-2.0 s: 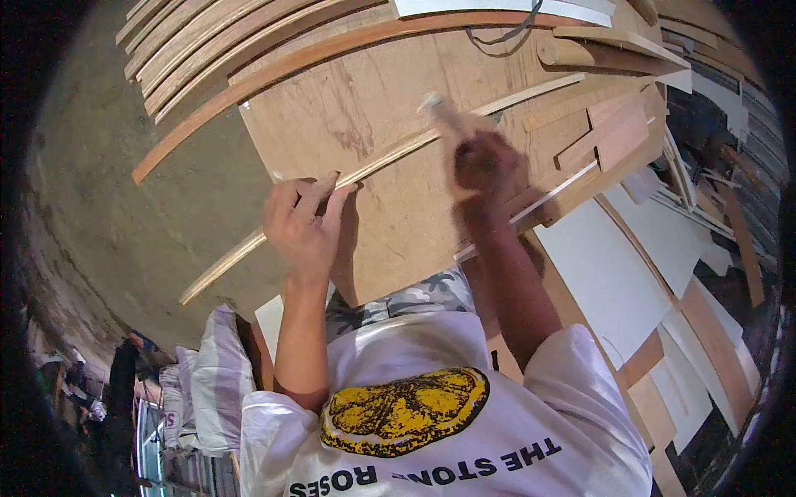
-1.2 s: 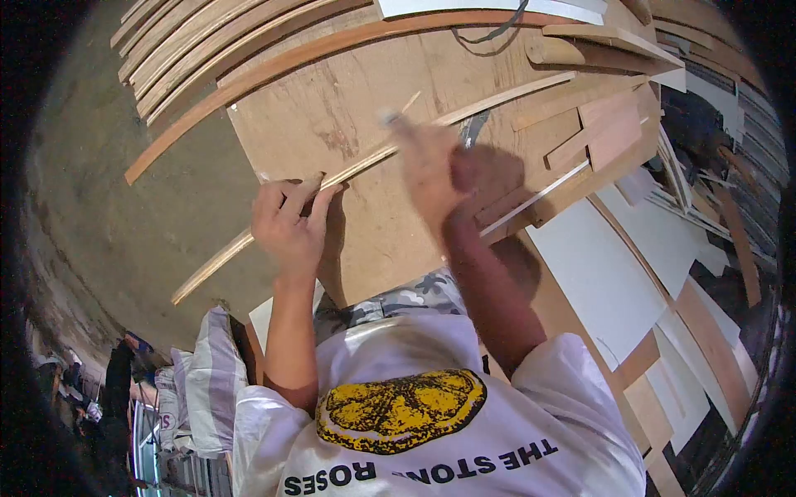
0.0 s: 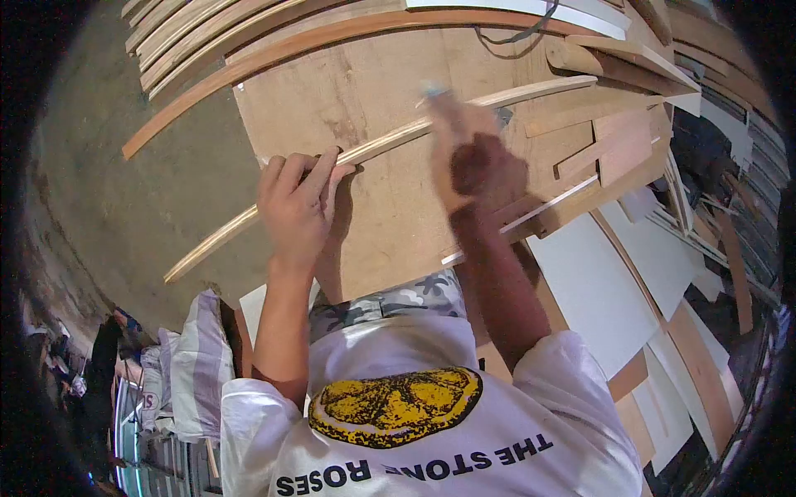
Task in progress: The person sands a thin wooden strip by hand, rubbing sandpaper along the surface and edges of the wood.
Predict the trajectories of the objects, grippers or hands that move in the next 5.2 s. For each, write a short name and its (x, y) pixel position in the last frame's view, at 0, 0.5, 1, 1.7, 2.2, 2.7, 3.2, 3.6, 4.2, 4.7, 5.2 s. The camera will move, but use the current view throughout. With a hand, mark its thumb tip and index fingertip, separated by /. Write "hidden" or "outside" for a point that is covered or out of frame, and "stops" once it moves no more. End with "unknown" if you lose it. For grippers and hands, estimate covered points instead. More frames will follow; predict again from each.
thin pale wooden strip: (376, 147) (377, 148) (360, 163) (364, 162) (378, 155) (414, 138) (372, 157) (374, 156) (414, 137) (377, 155) (388, 162)
sandpaper block: (445, 108) (456, 107) (388, 153) (391, 148) (430, 124) (353, 157) (416, 127) (453, 117) (351, 157) (413, 129) (441, 165)
left hand: (344, 171)/(335, 151) (349, 174)/(335, 157) (349, 176)/(336, 162) (351, 178)/(338, 164) (351, 177)/(336, 165) (351, 176)/(337, 164) (349, 178)/(334, 164) (349, 177)/(335, 167) (348, 178)/(334, 166) (341, 182)/(329, 167) (347, 190)/(337, 179)
right hand: (424, 122)/(424, 105) (444, 117)/(437, 97) (401, 153)/(397, 134) (397, 150)/(403, 144) (422, 132)/(419, 122) (366, 157)/(359, 143) (417, 134)/(413, 114) (440, 133)/(429, 111) (378, 158)/(366, 139) (421, 141)/(406, 117) (424, 174)/(444, 153)

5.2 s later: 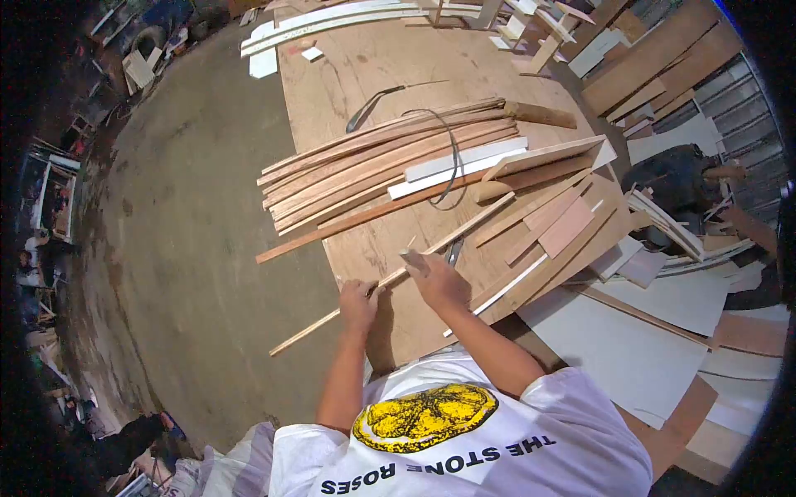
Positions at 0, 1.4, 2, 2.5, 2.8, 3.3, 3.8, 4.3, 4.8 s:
thin pale wooden strip: (398, 273) (550, 239) (557, 240) (516, 243) (454, 256) (407, 266) stops
sandpaper block: (415, 262) (561, 223) (572, 224) (565, 218) (514, 240) (459, 259) (427, 261) (440, 259) (420, 270)
left hand: (379, 289)/(374, 284) (533, 259)/(536, 255) (536, 265)/(541, 258) (485, 283)/(486, 278) (429, 288)/(425, 283) (384, 285)/(380, 279) (396, 276)/(390, 266) (395, 277)/(389, 269) (391, 280)/(387, 269)
right hand: (407, 266)/(417, 258) (552, 231)/(561, 213) (561, 231)/(569, 208) (555, 217)/(554, 209) (511, 233)/(509, 227) (451, 259)/(457, 253) (422, 261)/(429, 247) (427, 267)/(436, 264) (410, 262)/(421, 263)

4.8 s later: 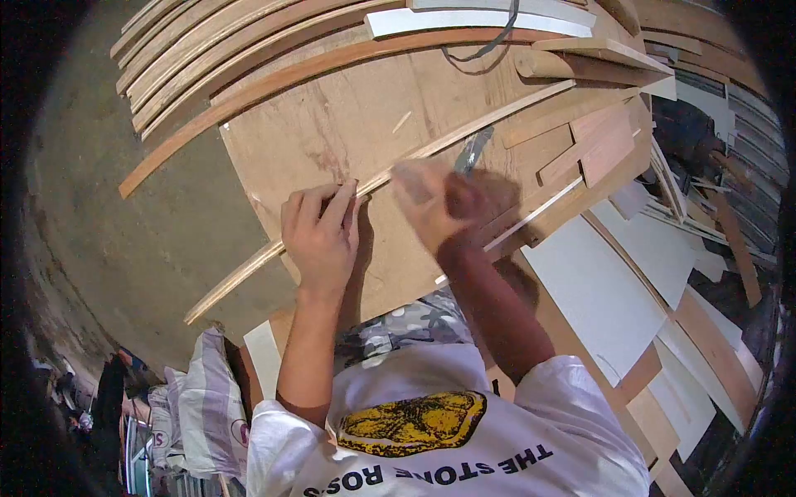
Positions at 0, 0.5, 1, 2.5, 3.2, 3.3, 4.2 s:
sandpaper block: (414, 183) (442, 161) (449, 156) (414, 185) (402, 190) (395, 194) (445, 161)
left hand: (357, 199)/(351, 182) (357, 203)/(350, 187) (357, 201)/(348, 186) (358, 201)/(349, 188) (357, 200)/(349, 189) (357, 201)/(349, 191) (335, 216)/(323, 199)
right hand: (398, 167)/(416, 166) (421, 169)/(423, 157) (433, 169)/(439, 158) (405, 183)/(417, 169) (399, 181)/(405, 167) (385, 186)/(388, 180) (435, 168)/(436, 153)

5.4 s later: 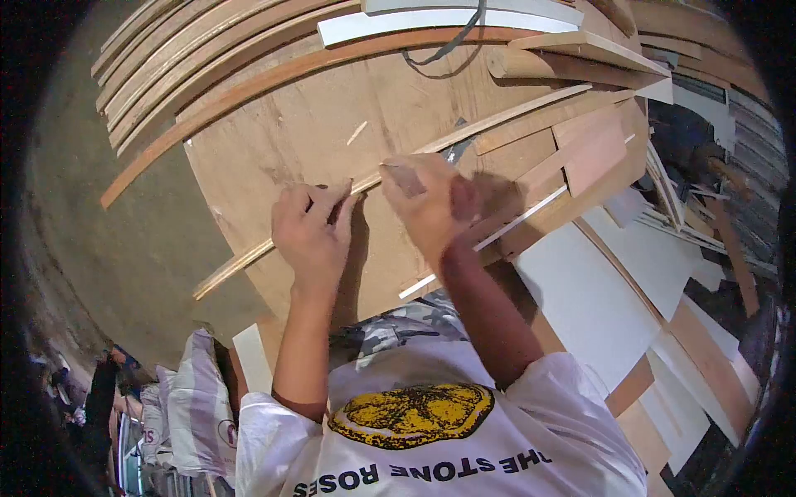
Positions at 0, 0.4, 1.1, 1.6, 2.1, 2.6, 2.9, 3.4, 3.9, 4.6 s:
thin pale wooden strip: (377, 178) (376, 179) (399, 167) (421, 161) (420, 175) (447, 183) (478, 167) (480, 157) (474, 158) (464, 156)
sandpaper block: (403, 180) (403, 187) (396, 195) (422, 207) (430, 214) (467, 203) (433, 189) (435, 180) (443, 195) (432, 194)
left hand: (351, 196)/(342, 184) (353, 198)/(344, 186) (353, 197)/(340, 189) (353, 203)/(340, 193) (310, 246)/(302, 234) (346, 249)/(340, 240) (349, 245)/(342, 238) (356, 232)/(351, 226) (344, 237)/(335, 226) (340, 233)/(323, 232)
right hand: (395, 172)/(401, 161) (396, 185)/(407, 171) (392, 191)/(405, 184) (405, 207)/(427, 201) (410, 219)/(428, 212) (447, 208)/(458, 195) (419, 189)/(433, 177) (423, 188)/(438, 169) (436, 204)/(450, 188) (426, 193)/(436, 181)

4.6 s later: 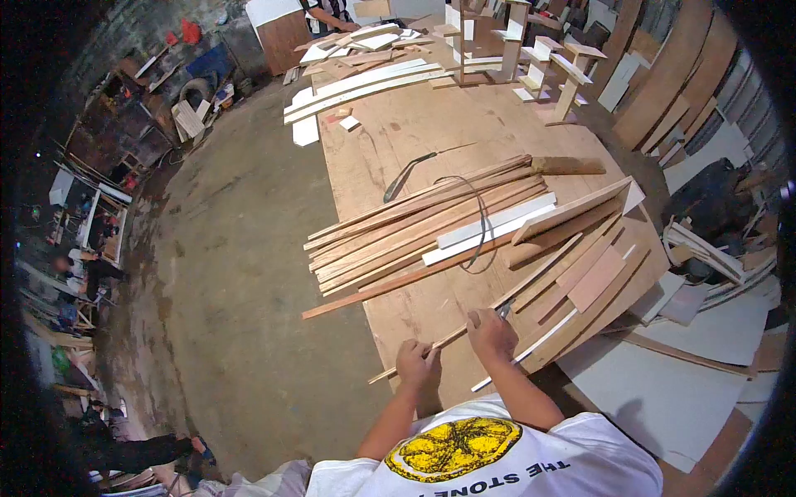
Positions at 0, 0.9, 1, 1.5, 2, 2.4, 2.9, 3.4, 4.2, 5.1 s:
thin pale wooden strip: (494, 306) (491, 310) (489, 311) (488, 312) (491, 311) (496, 307) (494, 306) (492, 308) (493, 311) (483, 318)
sandpaper block: (474, 319) (468, 327) (448, 340) (457, 335) (467, 329) (478, 321) (484, 316) (476, 322) (470, 349) (472, 347)
left hand: (438, 349)/(429, 349) (437, 349)/(429, 348) (437, 349)/(429, 348) (437, 349)/(429, 347) (435, 349)/(429, 346) (436, 350)/(429, 346) (435, 350)/(429, 347) (436, 348)/(430, 345) (436, 358)/(431, 348) (451, 359)/(451, 345)
right hand: (470, 318)/(476, 315) (466, 326)/(471, 327) (442, 337)/(445, 333) (457, 332)/(463, 330) (464, 325)/(472, 326) (474, 323)/(478, 321) (481, 316)/(488, 318) (473, 320)/(479, 324) (461, 350)/(474, 333) (467, 357)/(483, 329)

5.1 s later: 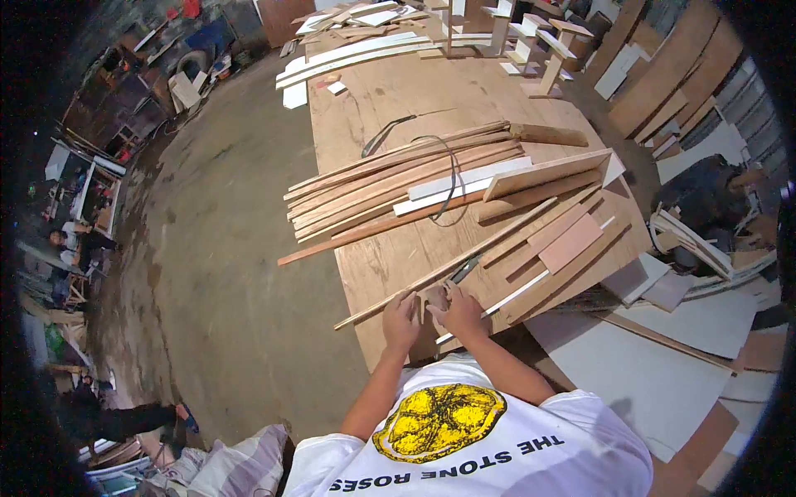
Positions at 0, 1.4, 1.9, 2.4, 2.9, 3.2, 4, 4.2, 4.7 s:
sandpaper block: (437, 297) (423, 275) (420, 275) (396, 294) (392, 290) (415, 276) (409, 278) (400, 289) (390, 303)
left hand: (415, 307)/(415, 292) (381, 300)/(378, 291) (381, 302)/(379, 292) (380, 302)/(377, 293) (380, 302)/(377, 293) (371, 305)/(366, 299) (370, 308)/(364, 304) stops
right hand: (431, 306)/(449, 279) (418, 277)/(425, 266) (415, 272)/(424, 277) (399, 289)/(409, 291) (392, 282)/(405, 288) (409, 268)/(424, 275) (400, 278)/(413, 278) (395, 289)/(404, 287) (388, 298)/(400, 293)

